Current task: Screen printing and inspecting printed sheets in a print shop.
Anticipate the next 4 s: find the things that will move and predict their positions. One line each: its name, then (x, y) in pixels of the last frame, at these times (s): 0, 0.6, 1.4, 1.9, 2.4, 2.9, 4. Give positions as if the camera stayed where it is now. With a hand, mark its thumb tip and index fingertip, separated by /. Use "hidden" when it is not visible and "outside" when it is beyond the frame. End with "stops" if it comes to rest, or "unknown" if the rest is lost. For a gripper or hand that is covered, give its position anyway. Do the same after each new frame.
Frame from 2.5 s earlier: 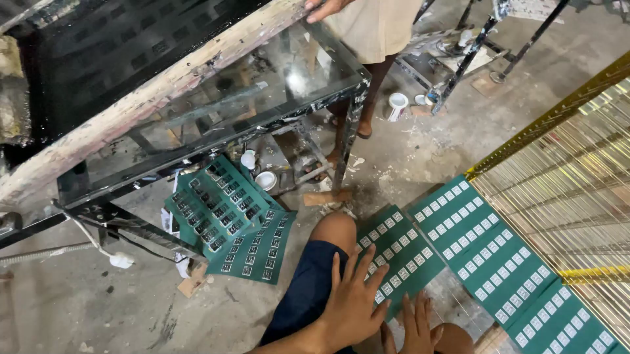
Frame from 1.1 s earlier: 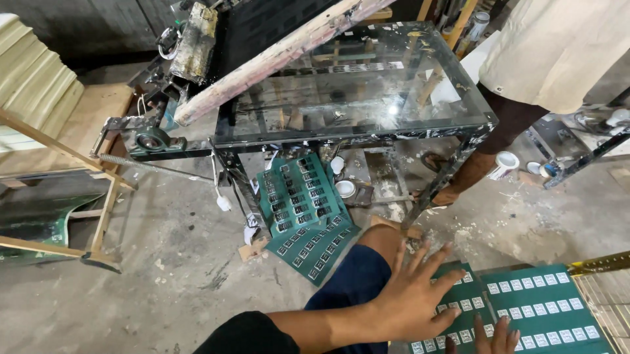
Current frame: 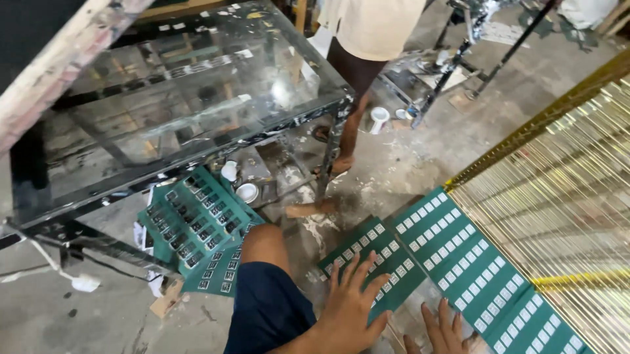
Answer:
left hand: (385, 317)/(384, 279) (396, 336)/(402, 302) (375, 319)/(379, 286) (367, 316)/(375, 287) (368, 315)/(376, 286) (362, 311)/(367, 284) (374, 323)/(386, 298)
right hand: (406, 338)/(427, 307) outside/(412, 348) outside/(388, 326) outside/(385, 333) outside/(379, 318) (375, 348)/(384, 315) (380, 351)/(390, 318)

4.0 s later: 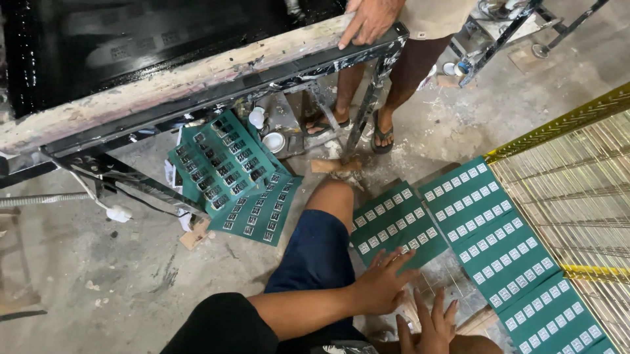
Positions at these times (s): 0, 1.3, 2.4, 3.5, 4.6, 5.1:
left hand: (400, 295)/(417, 274) (422, 273)/(429, 237) (414, 279)/(423, 235) (400, 261)/(413, 233) (403, 271)/(420, 246) (352, 224)/(354, 188)
right hand: (399, 320)/(415, 292) (405, 306)/(423, 272) (402, 305)/(428, 271) (410, 306)/(452, 277) (392, 304)/(395, 294) (375, 239)/(384, 221)

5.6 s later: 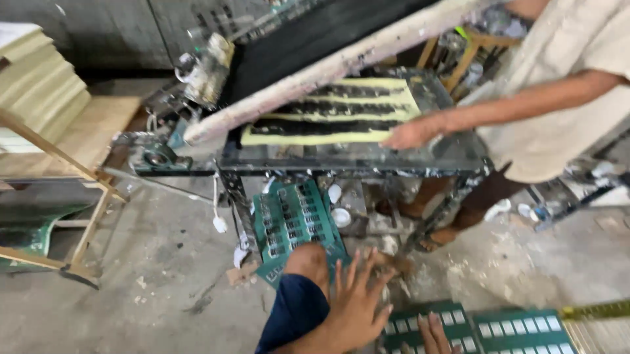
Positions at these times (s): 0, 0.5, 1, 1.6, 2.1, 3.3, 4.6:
green sheet with smudged black prints: (292, 216) (292, 216) (292, 216) (294, 210) (292, 207) (332, 221) (521, 353)
left hand: (388, 310)/(391, 271) (354, 251)/(347, 229) (327, 246)/(324, 248) (322, 223)/(321, 226) (319, 215)/(320, 216) (338, 256)/(324, 242) (439, 353)/(457, 342)
right hand: (409, 348)/(424, 324) outside/(442, 333) (416, 339)/(427, 313) outside outside (426, 332)/(431, 319) outside

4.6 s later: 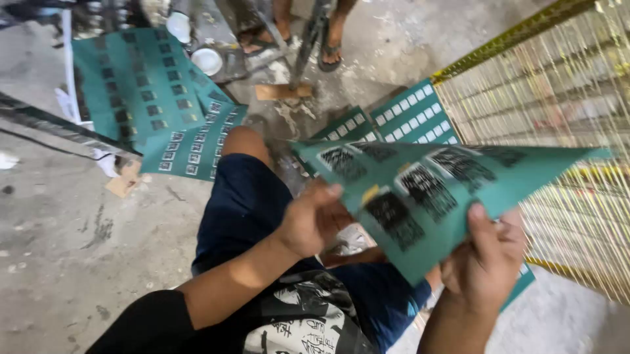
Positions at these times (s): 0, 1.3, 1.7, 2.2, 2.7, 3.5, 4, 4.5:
green sheet with smudged black prints: (433, 192) (448, 28) outside outside outside stops
left hand: (340, 196)/(356, 173) (222, 151)/(236, 148) (255, 164)/(252, 166) (260, 163)/(265, 161) (262, 157)/(271, 160) (264, 120)/(235, 83) (311, 200)/(299, 159) (315, 227)/(322, 217)
right hand: (477, 207)/(485, 181) (426, 167)/(455, 137) (358, 124)/(379, 95) (210, 60)/(214, 49) outside/(164, 15) (334, 170)/(339, 145) (331, 244)/(339, 223) unknown

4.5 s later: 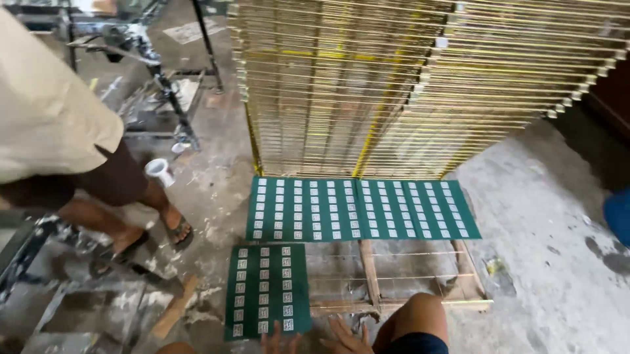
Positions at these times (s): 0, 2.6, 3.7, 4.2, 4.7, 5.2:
left hand: (293, 337)/(284, 327) (295, 325)/(292, 323) outside outside outside outside

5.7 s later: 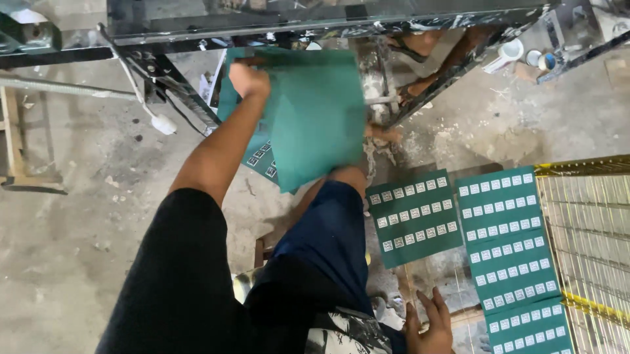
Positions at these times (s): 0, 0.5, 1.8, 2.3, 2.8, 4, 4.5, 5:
green sheet with smudged black prints: (310, 113) (251, 91) (257, 75) stops
left hand: (259, 70)/(259, 60) (298, 84)/(300, 82) (352, 300)/(353, 278) (328, 290)/(345, 283) (363, 289)/(378, 260) (341, 293)/(348, 278) (349, 288)/(359, 279) (440, 87)/(447, 40)
right hand: (409, 307)/(420, 294) (406, 311)/(418, 299) (335, 298)/(325, 298) (318, 302)/(316, 298) (350, 301)/(369, 288) (344, 296)/(349, 300) unknown

